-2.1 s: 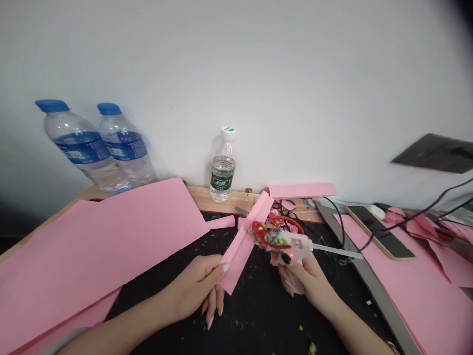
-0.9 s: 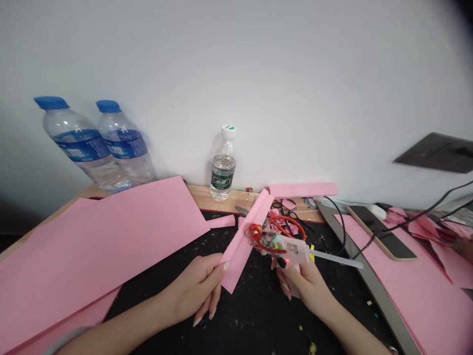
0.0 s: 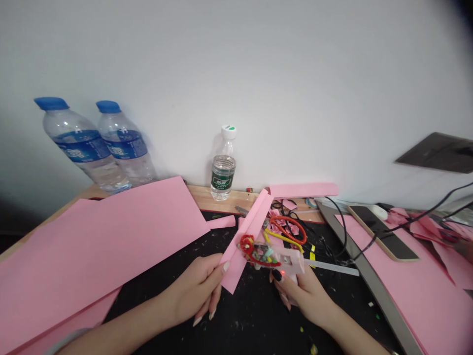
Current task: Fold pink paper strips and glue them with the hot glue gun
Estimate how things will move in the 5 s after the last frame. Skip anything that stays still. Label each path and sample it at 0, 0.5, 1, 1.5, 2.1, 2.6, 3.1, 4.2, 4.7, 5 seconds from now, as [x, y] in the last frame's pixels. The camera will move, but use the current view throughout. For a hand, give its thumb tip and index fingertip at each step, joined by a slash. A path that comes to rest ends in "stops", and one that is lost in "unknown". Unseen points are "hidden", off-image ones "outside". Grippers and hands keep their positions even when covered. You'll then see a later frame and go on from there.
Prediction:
pink hot glue gun: [278, 257] [277, 259] [274, 262] [272, 265] [275, 259] [275, 259] [282, 252] [284, 245] [289, 240] [283, 250]
left hand: [232, 264]/[225, 281] [232, 267]/[226, 284] [230, 270]/[225, 284] [229, 269]/[227, 283] [231, 269]/[227, 283] [230, 271]/[228, 284] [231, 271]/[225, 285] [231, 275]/[225, 286] [232, 275]/[225, 288] [232, 269]/[225, 283]
right hand: [273, 272]/[272, 281] [273, 273]/[271, 284] [271, 277]/[269, 280] [269, 279]/[263, 279] [271, 273]/[272, 282] [272, 274]/[272, 281] [277, 265]/[275, 277] [281, 256]/[276, 267] [284, 251]/[280, 265] [281, 263]/[275, 271]

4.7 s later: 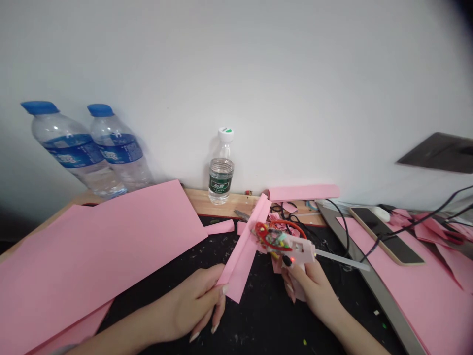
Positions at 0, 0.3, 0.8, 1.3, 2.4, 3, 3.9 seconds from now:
folded pink paper strip: [244, 249] [241, 244] [243, 240] stops
pink hot glue gun: [290, 247] [284, 257] [272, 274] [275, 266] [272, 272] stops
left hand: [231, 285]/[223, 299] [231, 278]/[224, 293] [230, 277]/[224, 292] [231, 276]/[226, 292] [232, 279]/[231, 291] [234, 280]/[241, 280] [230, 280]/[240, 262]
right hand: [285, 259]/[281, 272] [282, 271]/[276, 279] [271, 288]/[273, 293] [274, 282]/[271, 286] [271, 287]/[271, 291] [271, 289]/[268, 290] [271, 290]/[259, 284]

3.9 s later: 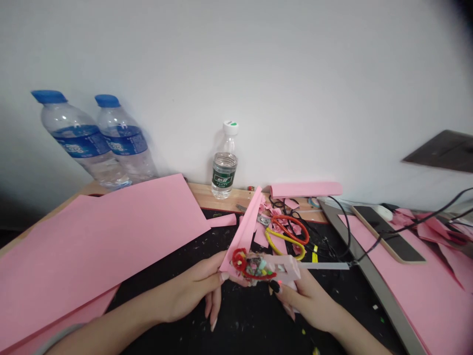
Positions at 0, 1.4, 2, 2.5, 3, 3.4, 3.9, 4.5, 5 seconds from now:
folded pink paper strip: [243, 233] [243, 231] [243, 235] [225, 236] [228, 266] [231, 295] [233, 290] [235, 280] [234, 277]
pink hot glue gun: [273, 267] [274, 265] [302, 239] [306, 216] [309, 219] [312, 227] stops
left hand: [232, 270]/[242, 254] [232, 269]/[240, 252] [231, 266]/[243, 251] [202, 260]/[218, 264] unknown
right hand: [272, 280]/[260, 276] [273, 281]/[275, 285] [292, 251]/[288, 262] [310, 230]/[309, 214] [314, 244]/[302, 230] [279, 276]/[268, 279] [276, 275]/[268, 287] [276, 270]/[262, 275] [276, 268]/[262, 272]

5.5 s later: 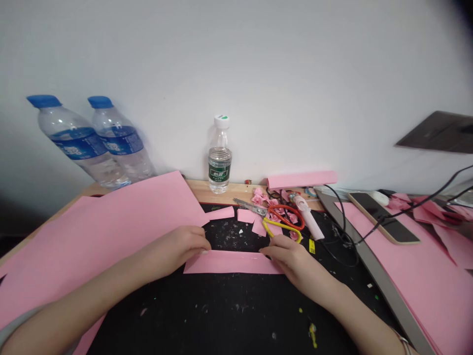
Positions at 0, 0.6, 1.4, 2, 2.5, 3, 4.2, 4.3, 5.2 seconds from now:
folded pink paper strip: [234, 262] [234, 264] [234, 266] [229, 265] [233, 265] [233, 265] [237, 245] [238, 244] [267, 262]
right hand: [276, 253]/[258, 255] [270, 264]/[262, 267] [252, 296]/[246, 267] [234, 297]/[228, 262] [275, 295]/[260, 265] [274, 266]/[266, 269] [265, 218]/[274, 222] [266, 216]/[275, 222] [246, 258]/[260, 272]

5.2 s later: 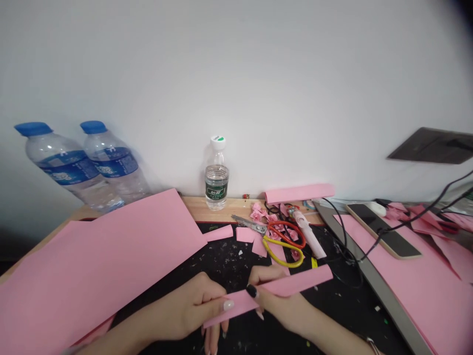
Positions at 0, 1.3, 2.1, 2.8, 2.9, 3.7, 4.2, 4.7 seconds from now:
folded pink paper strip: [269, 293] [244, 297] [230, 252] [217, 238] [202, 233] [156, 235] [162, 236] [161, 237]
red and yellow handled scissors: [269, 234] [269, 234] [270, 233] [272, 247] [273, 246] [262, 271] [260, 277] [264, 274]
left hand: [239, 297]/[225, 337] [234, 310]/[220, 338] [222, 263]/[207, 295] [233, 281]/[233, 291] [229, 275]/[231, 285] [214, 253]/[217, 259] [219, 261]/[221, 266] [219, 259]/[222, 265]
right hand: [247, 289]/[262, 304] [269, 248]/[279, 264] [287, 237]/[283, 238] [286, 257]/[295, 262] [281, 261]/[292, 268] [261, 298]/[268, 273] [259, 302]/[269, 280] [264, 299]/[273, 278]

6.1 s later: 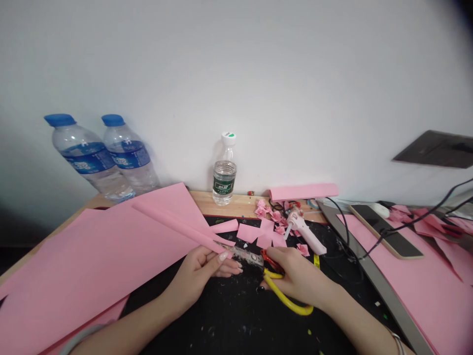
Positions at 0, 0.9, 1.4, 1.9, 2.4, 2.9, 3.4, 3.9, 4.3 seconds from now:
folded pink paper strip: [183, 227] [191, 233] [194, 229] [198, 231] [197, 233] [204, 241] [205, 242] [201, 240] [199, 247]
red and yellow handled scissors: [265, 265] [262, 270] [262, 269] [259, 270] [260, 271] [256, 277] stops
left hand: [230, 252]/[232, 255] [235, 261]/[238, 268] [225, 248]/[228, 257] [231, 254]/[232, 270] [233, 258]/[237, 275] [239, 268]/[249, 287] [239, 268]/[249, 286] [238, 266]/[249, 279] [244, 276]/[254, 287]
right hand: [263, 282]/[277, 274] [257, 290]/[270, 279] [258, 289]/[271, 279] [260, 295]/[268, 279] [257, 296]/[269, 281] [253, 303]/[267, 285] [251, 302]/[265, 285] [257, 289]/[265, 283] [261, 297]/[262, 281]

